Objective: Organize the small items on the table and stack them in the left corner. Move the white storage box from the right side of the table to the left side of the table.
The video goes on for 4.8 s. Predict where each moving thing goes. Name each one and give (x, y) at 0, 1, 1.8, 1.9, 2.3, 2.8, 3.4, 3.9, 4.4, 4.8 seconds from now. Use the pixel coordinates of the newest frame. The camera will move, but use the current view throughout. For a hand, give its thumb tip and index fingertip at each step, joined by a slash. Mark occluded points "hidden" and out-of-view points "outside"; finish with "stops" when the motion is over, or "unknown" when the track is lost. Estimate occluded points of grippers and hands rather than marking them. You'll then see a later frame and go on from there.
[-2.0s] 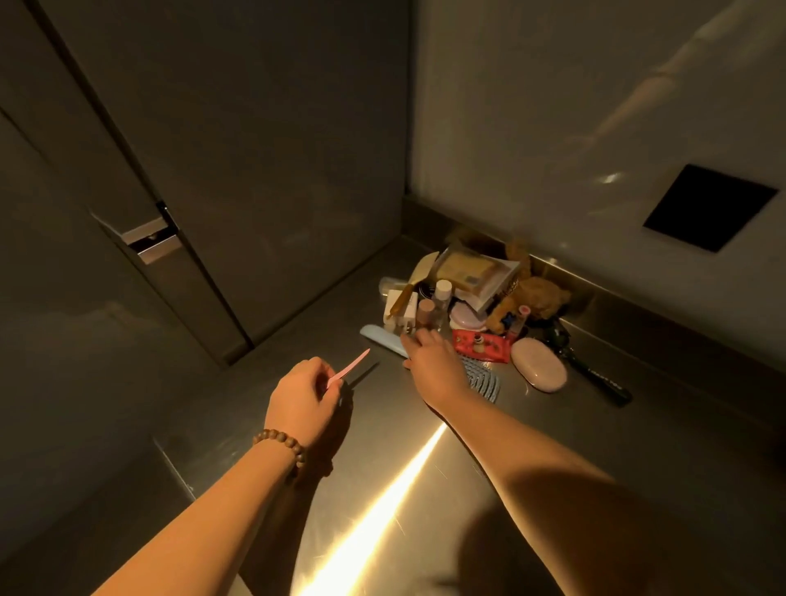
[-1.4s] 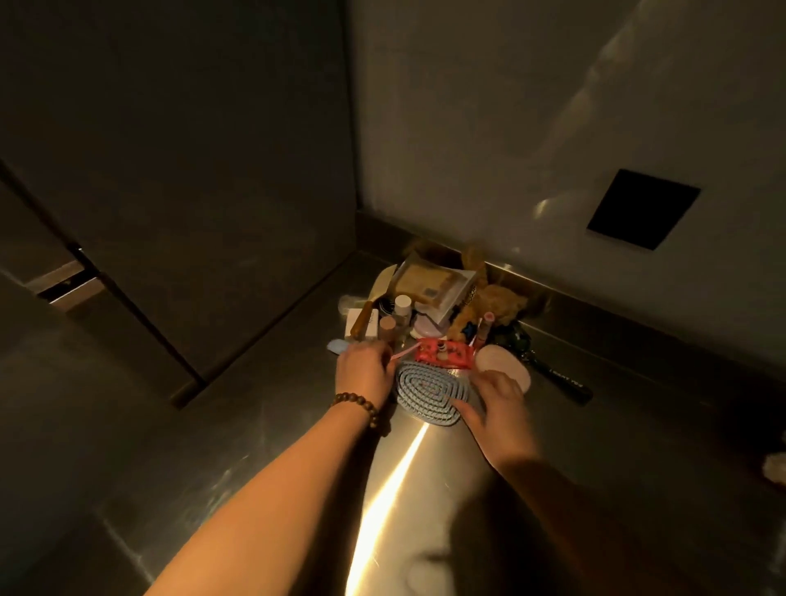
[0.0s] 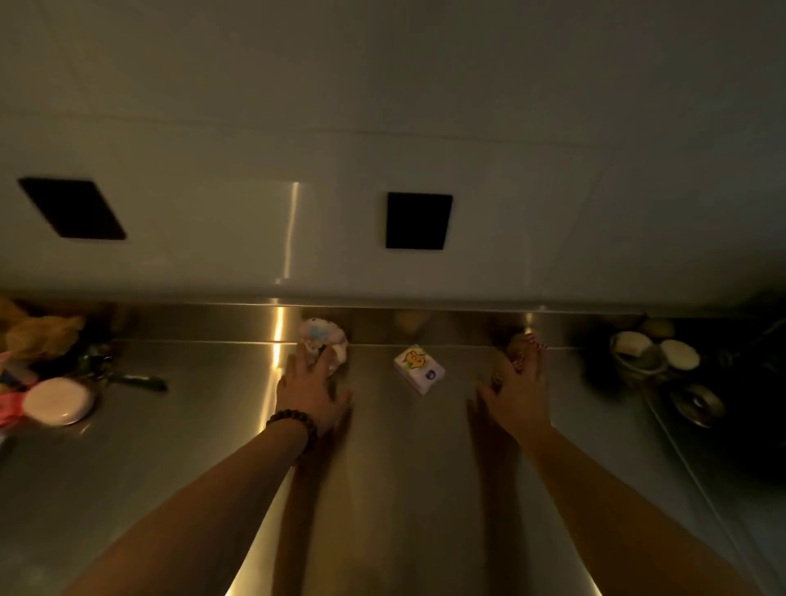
pale pink scrunchie: (323, 339) (288, 379) outside outside outside outside outside stops
cartoon tissue pack: (419, 369) (380, 373) outside outside outside (2, 448) stops
red checkered scrunchie: (526, 349) (393, 353) (0, 420) outside outside (97, 341) (104, 356) stops
left hand: (352, 390)/(329, 345) (288, 398)/(277, 386) outside outside outside outside (42, 438)/(27, 383) outside/(407, 581) outside outside
right hand: (481, 381)/(498, 354) (379, 392)/(382, 361) outside outside outside (71, 366)/(95, 360) (104, 428)/(141, 388) outside outside outside

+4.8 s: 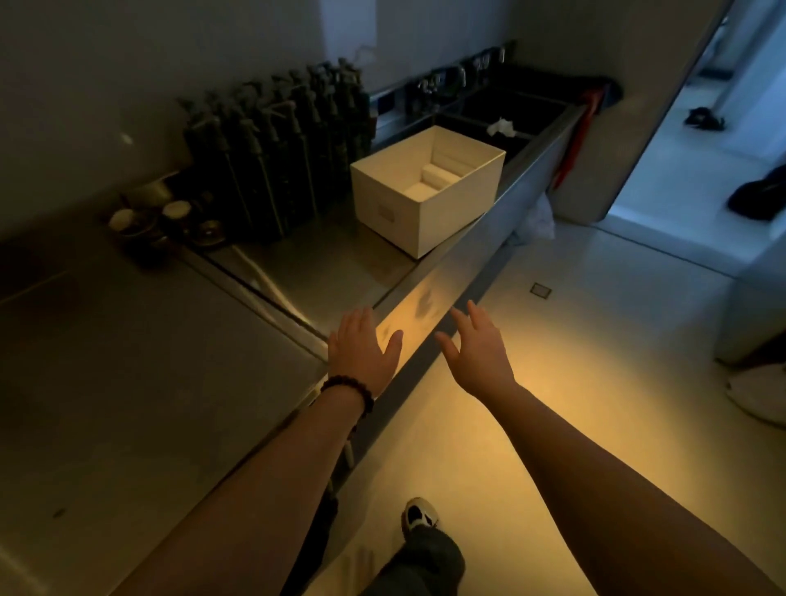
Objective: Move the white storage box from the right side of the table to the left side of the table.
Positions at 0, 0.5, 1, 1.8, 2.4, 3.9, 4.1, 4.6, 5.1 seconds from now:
white storage box: (427, 189) (427, 189) (420, 203) (409, 210) (353, 234) outside outside outside outside
left hand: (398, 328)/(369, 305) (423, 196)/(391, 182) (421, 171)/(376, 160) (413, 179)/(375, 162) (366, 211)/(311, 197) unknown
right hand: (437, 331)/(453, 305) (476, 186)/(482, 164) (473, 138)/(472, 117) (459, 161)/(450, 131) (395, 177)/(372, 129) outside outside outside outside

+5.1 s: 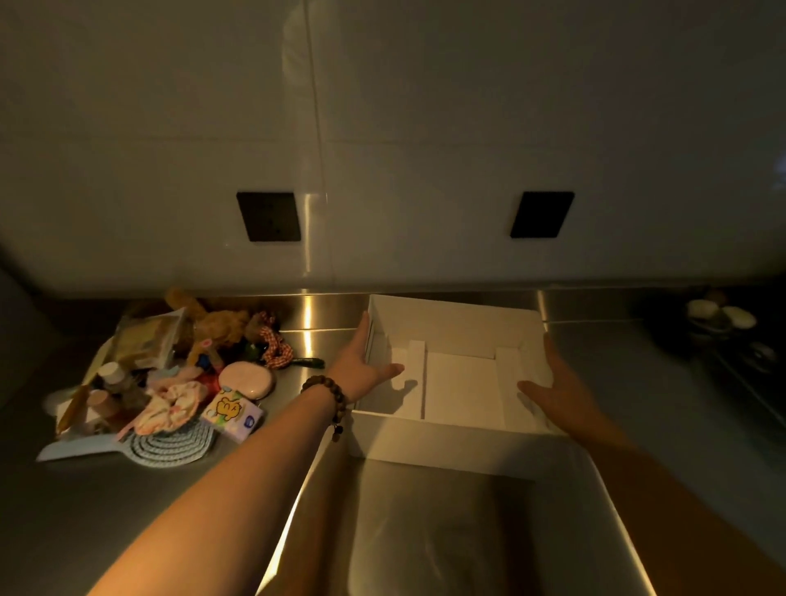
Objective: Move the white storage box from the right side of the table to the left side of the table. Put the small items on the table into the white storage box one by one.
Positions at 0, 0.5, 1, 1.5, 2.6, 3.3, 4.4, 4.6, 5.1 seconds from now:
pale pink scrunchie: (171, 407) (171, 407) (171, 407) (171, 407) (218, 333) (455, 346) (439, 392) stops
cartoon tissue pack: (232, 414) (232, 414) (232, 414) (225, 417) (275, 328) (508, 345) (467, 365) stops
left hand: (403, 364)/(363, 311) (377, 354)/(354, 325) (241, 409)/(207, 372) (141, 449)/(118, 408) (206, 344)/(206, 330) (442, 342)/(440, 340) (408, 358)/(381, 296) (408, 358)/(381, 297) (398, 348)/(374, 297)
right hand: (515, 381)/(539, 329) (522, 374)/(541, 337) (313, 388)/(314, 344) (196, 443)/(215, 396) (251, 349)/(277, 299) (488, 357)/(512, 319) (459, 382)/(463, 339) (471, 397)/(462, 359) (435, 358)/(438, 324)

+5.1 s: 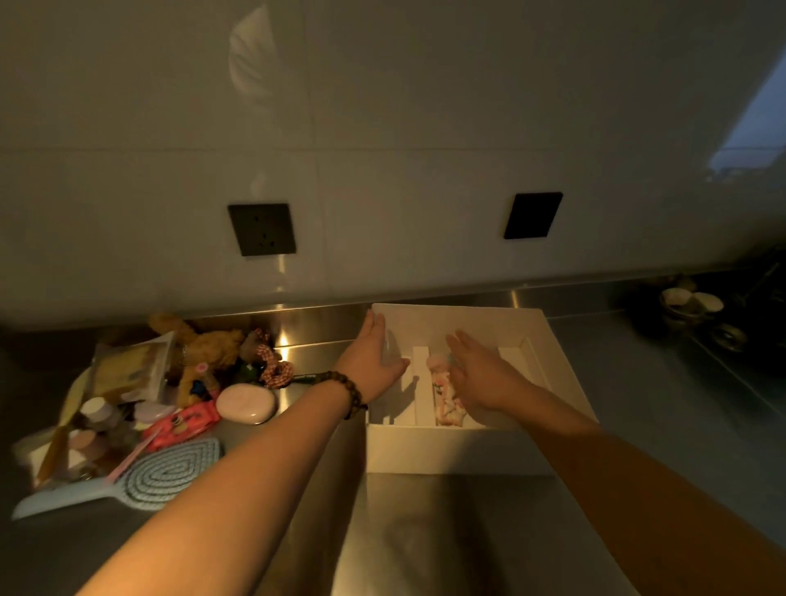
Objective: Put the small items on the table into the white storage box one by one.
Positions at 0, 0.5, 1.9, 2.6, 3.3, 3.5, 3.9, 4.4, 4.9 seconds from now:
light blue hairbrush: (145, 480) (145, 480) (303, 349) (500, 290) (423, 369) (417, 370) (441, 361) stops
pink oval case: (247, 403) (247, 403) (247, 403) (247, 403) (247, 403) (247, 403) (247, 403) (247, 403) (228, 407)
white charger plug: (49, 461) (49, 461) (49, 461) (49, 461) (49, 461) (49, 461) (49, 461) (49, 461) (71, 455)
left hand: (411, 356)/(380, 306) (220, 431)/(205, 391) (202, 391)/(198, 362) (447, 370)/(396, 306) (424, 384)/(379, 311) (424, 384)/(379, 313) (417, 374)/(378, 313) (252, 412)/(237, 379) (66, 477)/(18, 438)
right hand: (447, 363)/(446, 329) (231, 417)/(236, 367) (288, 396)/(293, 315) (517, 285)/(509, 270) (430, 359)/(425, 334) (441, 395)/(410, 361) (428, 357)/(416, 326) (276, 377)/(265, 347) (215, 426)/(221, 378)

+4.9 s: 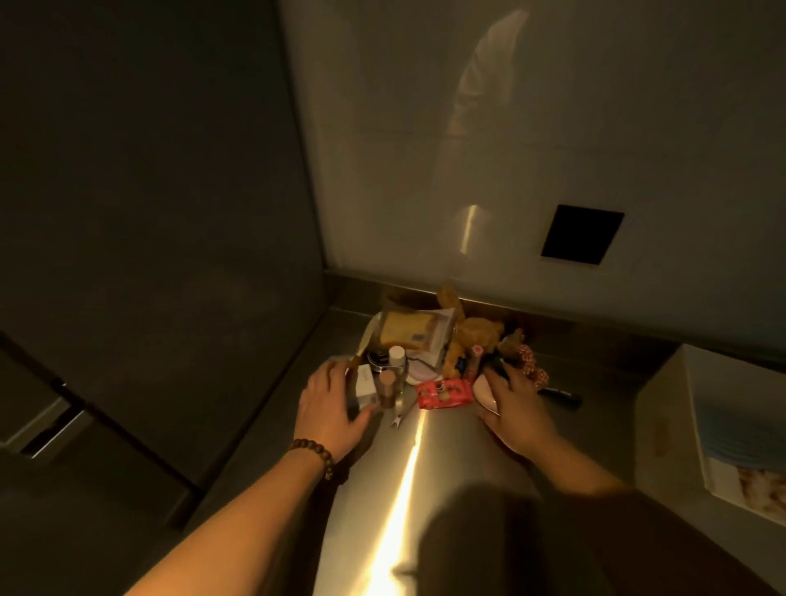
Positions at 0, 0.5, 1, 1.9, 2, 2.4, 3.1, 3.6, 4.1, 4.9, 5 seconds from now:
pink oval case: (486, 393) (485, 393) (479, 404) (456, 433) (466, 435) (686, 429) outside outside stops
white charger plug: (365, 383) (365, 382) (364, 391) (339, 432) (342, 440) (507, 412) (771, 432) outside outside outside outside
yellow comb with brown handle: (366, 338) (364, 329) (357, 337) (317, 371) (318, 377) (473, 320) (748, 333) outside outside outside outside
left hand: (377, 404)/(349, 358) (377, 404)/(363, 340) (367, 409)/(363, 362) (349, 456)/(331, 407) (352, 466)/(332, 414) (530, 453)/(492, 380) outside/(766, 394) outside outside outside outside
right hand: (477, 407)/(486, 365) (478, 404)/(490, 369) (475, 416)/(489, 378) (453, 443)/(465, 397) (461, 443)/(472, 395) (636, 429)/(645, 367) outside outside outside outside outside

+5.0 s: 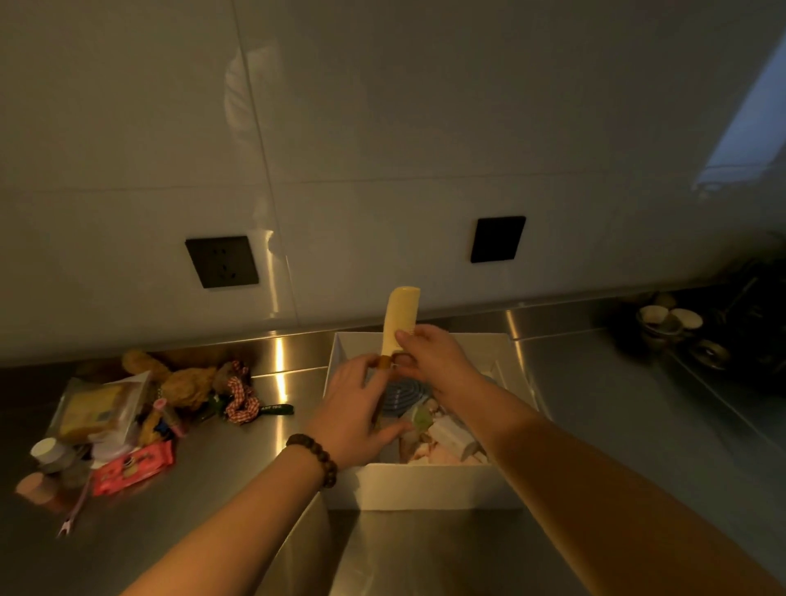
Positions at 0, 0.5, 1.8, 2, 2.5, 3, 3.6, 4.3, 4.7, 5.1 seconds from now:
yellow comb with brown handle: (399, 322) (394, 351) (420, 366) stops
small clear bottle with white cap: (55, 458) (55, 458) (55, 458) (55, 458) (55, 458) (55, 458) (55, 451) (112, 370) (366, 351) (412, 377)
small bottle with pink cap: (39, 492) (39, 492) (39, 492) (39, 492) (39, 492) (39, 492) (39, 477) (88, 399) (350, 374) (398, 384)
pink lip gloss tube: (169, 417) (169, 417) (169, 417) (169, 417) (169, 417) (169, 417) (185, 401) (208, 376) (445, 371) (468, 387)
left hand: (412, 424)/(400, 368) (365, 358)/(365, 310) (414, 400)/(386, 346) (386, 400)/(353, 345) (188, 497)/(143, 450) (36, 509)/outside (76, 460)/(58, 434) (139, 388)/(123, 360) (386, 370)/(375, 340) (426, 393)/(420, 370)
right hand: (396, 332)/(394, 334) (412, 352)/(401, 338) (420, 403)/(424, 365) (388, 411)/(392, 368) (234, 478)/(232, 434) (102, 475)/(117, 417) (157, 425)/(157, 401) (215, 364)/(199, 348) (445, 365)/(439, 354) (461, 404)/(457, 396)

